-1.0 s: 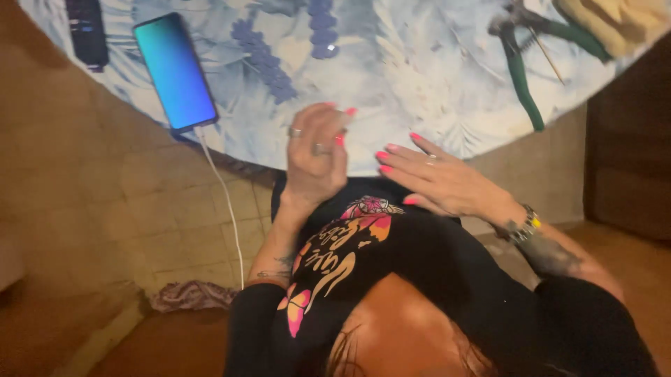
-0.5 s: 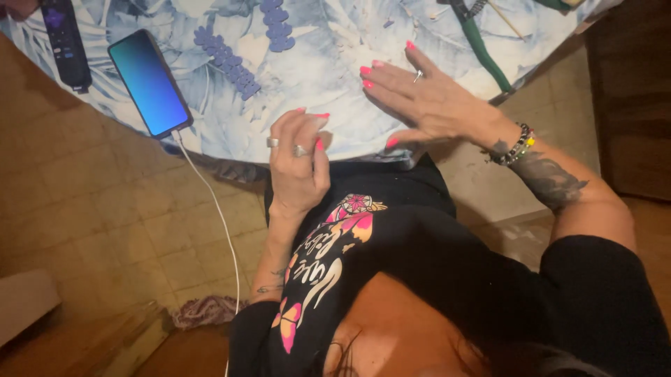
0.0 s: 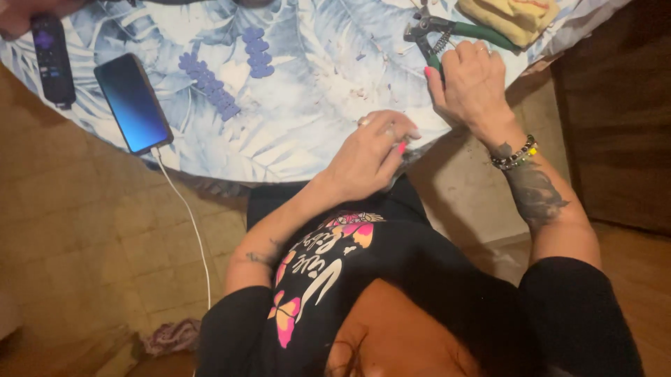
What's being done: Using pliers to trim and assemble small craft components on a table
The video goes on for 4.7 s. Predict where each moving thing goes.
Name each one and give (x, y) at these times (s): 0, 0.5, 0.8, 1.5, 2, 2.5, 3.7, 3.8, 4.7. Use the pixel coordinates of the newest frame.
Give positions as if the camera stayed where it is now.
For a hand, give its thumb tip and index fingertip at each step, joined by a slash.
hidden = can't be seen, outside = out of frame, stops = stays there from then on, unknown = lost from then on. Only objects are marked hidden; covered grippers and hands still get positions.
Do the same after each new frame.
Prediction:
green-handled pliers: (440, 40) (382, 93) (338, 136) (275, 164) (216, 198) (193, 203) (172, 213) (175, 213) (199, 194)
thin wooden skewer: (440, 32) (440, 32) (427, 21) (318, 176) (178, 146) (154, 152) (127, 173) (133, 174) (167, 152)
folded yellow cloth: (508, 18) (508, 18) (508, 18) (490, 17) (324, 147) (419, 44) (300, 26) (292, 25) (452, 38)
left hand: (400, 144)/(415, 134) (400, 97)/(402, 68) (334, 120)/(348, 107) (269, 158)/(280, 157) (191, 206)/(194, 215) (165, 212)/(166, 221) (137, 224)/(140, 232) (141, 222)/(144, 230) (165, 194)/(167, 203)
right hand: (430, 71)/(454, 71) (448, 88)/(436, 93) (456, 50)/(471, 43) (469, 21)/(508, 9) (328, 144)/(313, 144) (414, 70)/(410, 36) unknown

